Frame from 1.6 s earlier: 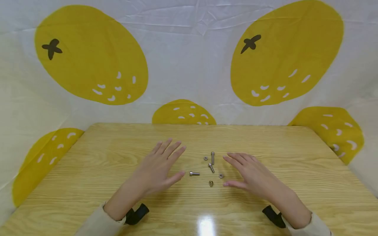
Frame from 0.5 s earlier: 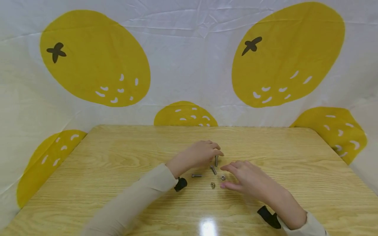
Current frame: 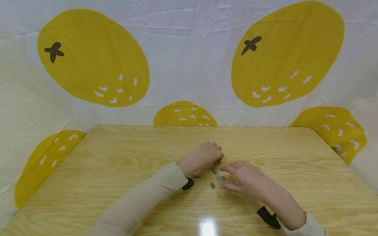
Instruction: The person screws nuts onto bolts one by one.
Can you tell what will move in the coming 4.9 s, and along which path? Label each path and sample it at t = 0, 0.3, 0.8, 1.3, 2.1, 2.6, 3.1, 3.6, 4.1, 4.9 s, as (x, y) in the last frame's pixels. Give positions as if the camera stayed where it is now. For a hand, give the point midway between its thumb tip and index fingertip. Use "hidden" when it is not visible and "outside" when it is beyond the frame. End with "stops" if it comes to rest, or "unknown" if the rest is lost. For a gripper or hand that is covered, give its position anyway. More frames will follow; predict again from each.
long silver bolt: hidden hidden hidden (211, 149) (188, 161) (190, 165) (194, 165) (196, 162) (206, 158) (208, 158)
silver hex nut: (213, 186) (213, 186) (213, 186) (213, 186) (213, 186) (213, 186) (211, 183) (220, 167) (223, 157) (219, 158)
left hand: (217, 161) (216, 160) (217, 158) (207, 151) (186, 165) (189, 167) (191, 165) (190, 162) (200, 161) (202, 163)
right hand: (220, 180) (220, 180) (220, 180) (221, 180) (218, 179) (211, 184) (210, 187) (218, 170) (219, 161) (216, 160)

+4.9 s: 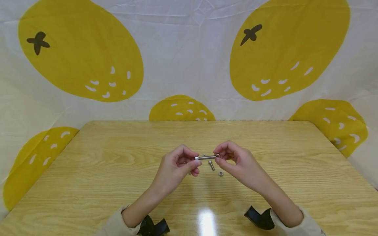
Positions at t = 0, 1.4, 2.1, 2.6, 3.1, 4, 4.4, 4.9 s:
right hand: (214, 158) (216, 161) (214, 162) (216, 163) (214, 163) (214, 164) (215, 166) (215, 161)

